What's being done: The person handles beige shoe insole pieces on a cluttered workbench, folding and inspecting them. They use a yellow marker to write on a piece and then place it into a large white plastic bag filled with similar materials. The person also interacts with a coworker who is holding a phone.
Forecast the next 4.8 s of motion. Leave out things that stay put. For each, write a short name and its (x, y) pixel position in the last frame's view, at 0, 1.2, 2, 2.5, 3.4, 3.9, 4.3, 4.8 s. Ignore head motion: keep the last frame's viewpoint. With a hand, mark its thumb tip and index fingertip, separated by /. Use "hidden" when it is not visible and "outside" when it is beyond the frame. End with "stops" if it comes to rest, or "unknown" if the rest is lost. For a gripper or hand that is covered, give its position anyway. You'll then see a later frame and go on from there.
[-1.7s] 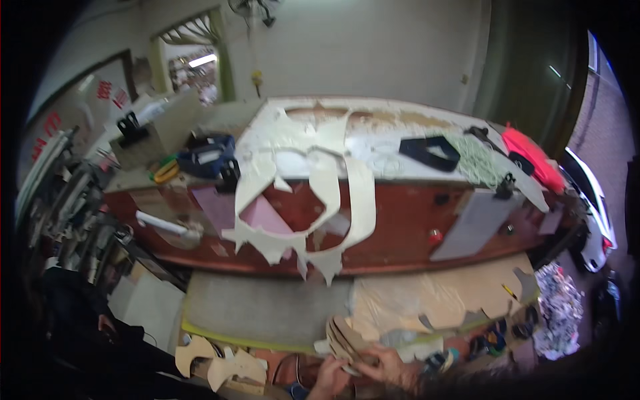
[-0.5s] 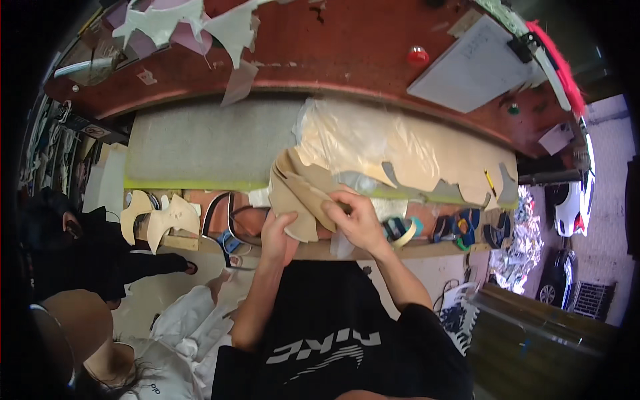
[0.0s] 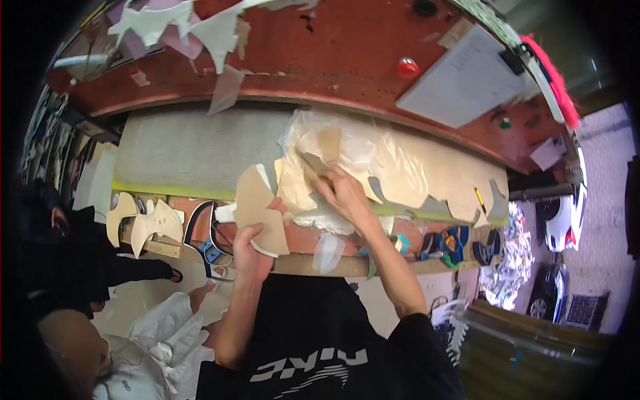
stack of beige and white wing-shaped pieces: (260, 210) (301, 250) (295, 251) (271, 269) (200, 276) (202, 289) (199, 297) (201, 300)
left hand: (259, 226)/(266, 200) (298, 277)/(312, 245) (290, 273)/(309, 248) (259, 294)/(291, 260) (176, 268)/(224, 264) (183, 268)/(227, 276) (192, 274)/(228, 281) (204, 279)/(229, 285)
right hand: (327, 186)/(329, 182) (321, 230)/(318, 214) (324, 231)/(321, 220) (295, 245)/(287, 233) (227, 271)/(210, 265) (215, 271)/(208, 260) (203, 288)/(193, 273) (217, 297)/(205, 285)

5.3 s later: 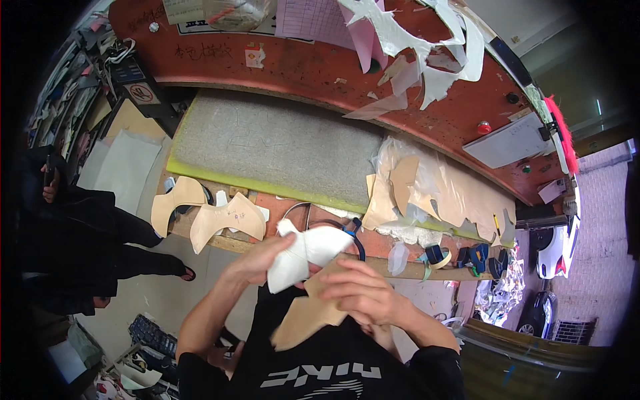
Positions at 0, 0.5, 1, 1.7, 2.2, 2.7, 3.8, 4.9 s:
stack of beige and white wing-shaped pieces: (308, 256) (297, 281) (281, 268) (214, 239) (228, 219) (264, 223) (276, 237) (333, 259)
thin pale rubber band: hidden hidden hidden hidden (318, 231) (306, 228) (319, 246) (342, 261)
metal cutting die with blue brace: (295, 218) (295, 218) (295, 218) (296, 238) (304, 245) (321, 247) stops
left hand: (292, 236)/(312, 250) (294, 280)/(316, 283) (273, 272)/(290, 266) (199, 243)/(221, 236) (221, 228)/(235, 214) (261, 232)/(280, 220) (252, 241)/(286, 242) (273, 268)/(280, 261)
right hand: (339, 302)/(342, 300) (309, 267)/(303, 256) (287, 256)/(278, 245) (307, 270)/(307, 259) (321, 234)/(321, 228) (308, 215)/(303, 196) (359, 243)/(363, 212) (357, 264)/(353, 250)

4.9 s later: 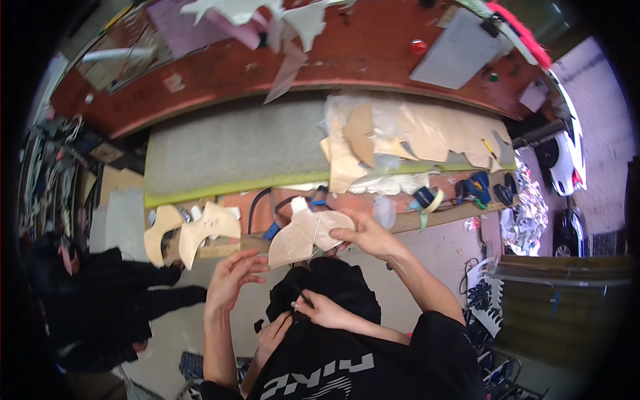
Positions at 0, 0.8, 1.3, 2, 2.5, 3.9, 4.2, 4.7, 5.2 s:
stack of beige and white wing-shaped pieces: (309, 234) (327, 220) stops
tan wing-shaped pieces: (359, 133) (357, 135) (278, 210) (324, 157) (312, 225) (321, 152) (343, 142) stops
tan lining pieces: hidden hidden hidden (267, 220) (281, 244) (257, 238) (283, 220) (292, 221) (282, 234)
left hand: (250, 259)/(258, 251) (295, 202)/(298, 188) (269, 221)/(276, 202) (260, 237)/(265, 212) (283, 237)/(283, 214) (246, 232)/(250, 232) (273, 219)/(274, 225) (285, 227)/(287, 230) (267, 244)/(275, 244)
right hand: (331, 232)/(327, 218) (363, 153)/(361, 147) (289, 226)/(285, 223) (356, 157)/(352, 156) (311, 217)/(303, 213) (347, 147)/(344, 144) (318, 205)/(319, 174) (299, 247)/(289, 215) (302, 258)/(285, 238)

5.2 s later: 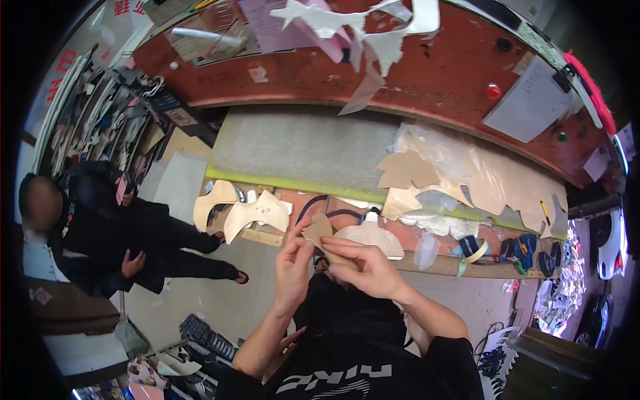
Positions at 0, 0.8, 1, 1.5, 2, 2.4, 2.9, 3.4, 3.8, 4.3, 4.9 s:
tan lining pieces: (324, 240) (275, 244) (270, 250) (246, 252) (243, 259) (216, 231) (230, 247) (194, 214) (197, 211) (248, 220) (258, 220)
beige curved piece with markings: (257, 212) (257, 212) (257, 212) (257, 212) (257, 212) (257, 212) (257, 212) (256, 216) (255, 246) (251, 238) (253, 231)
left hand: (308, 244)/(315, 247) (271, 246)/(273, 247) (259, 251)/(258, 251) (227, 238)/(242, 235) (234, 253)/(256, 237) (202, 243)/(212, 224) (222, 255)/(229, 250) (183, 221)/(195, 208) (185, 210)/(203, 205) (230, 206)/(253, 212) (244, 215)/(261, 215)
right hand: (334, 267)/(326, 245) (273, 258)/(274, 232) (276, 250)/(273, 240) (253, 258)/(254, 246) (251, 250)/(257, 240) (223, 267)/(219, 244) (246, 226)/(250, 219) (273, 215)/(277, 201) (264, 235)/(266, 228) (248, 229)/(249, 224) (255, 221)/(257, 216)

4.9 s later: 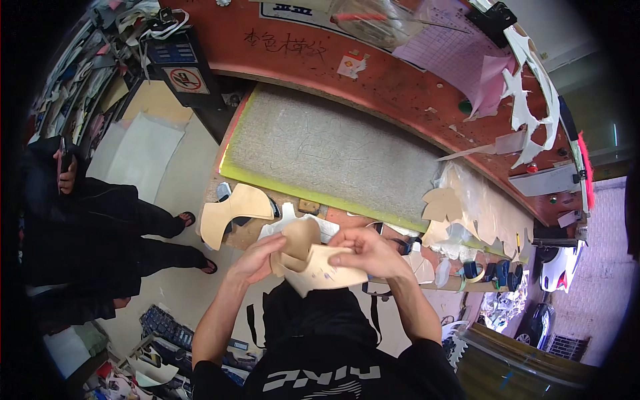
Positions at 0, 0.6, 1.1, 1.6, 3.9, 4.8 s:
tan lining pieces: (297, 241) (308, 280) (301, 284) (293, 288) hidden hidden
beige curved piece with markings: (325, 272) (353, 340) (312, 308) (310, 304) (309, 291) (311, 299)
white curved pieces with tab: (298, 220) (298, 220) (298, 220) (298, 220) (289, 285) (292, 298)
left hand: (282, 236)/(298, 233) (281, 270)/(295, 272) (303, 309)/(311, 304) (300, 279)/(326, 280) (277, 278)/(322, 279) (288, 290)/(325, 291)
right hand: (332, 262)/(327, 252) (378, 332)/(366, 319) (320, 301)/(317, 290) (323, 286)/(323, 281) (328, 282)/(320, 258) (335, 288)/(325, 273)

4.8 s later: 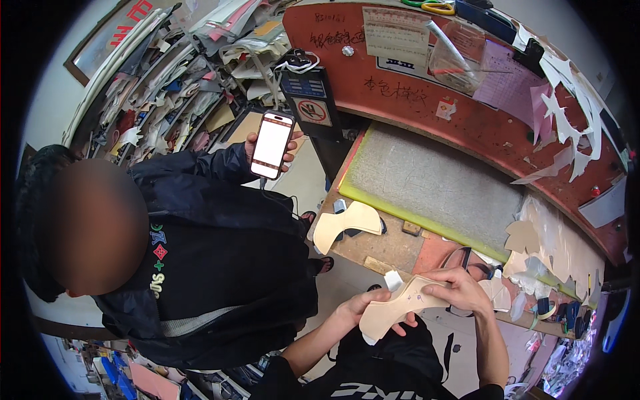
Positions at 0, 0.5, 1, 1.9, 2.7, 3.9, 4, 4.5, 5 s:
beige curved piece with markings: (402, 303) (414, 300) (419, 302) (421, 328) (424, 304) (420, 303) (420, 304) (438, 328) (457, 329)
white curved pieces with tab: (394, 282) (404, 279) (405, 281) (412, 262) (432, 277) (430, 282) (431, 285) (434, 300) (444, 305)
left hand: (385, 290)/(415, 299) (391, 289)/(426, 296) (396, 292)/(425, 299) (400, 268)/(430, 282) (424, 285)/(444, 301) (421, 288)/(439, 295) (422, 290)/(440, 297) (432, 294)/(444, 299) (439, 301)/(446, 304)
right hand: (425, 293)/(419, 280) (440, 290)/(435, 283) (444, 294)/(441, 289) (445, 328)/(442, 322) (449, 293)/(454, 274) (451, 299)/(449, 294) (453, 302)/(450, 296) (463, 318)/(461, 317) (471, 327)/(470, 315)

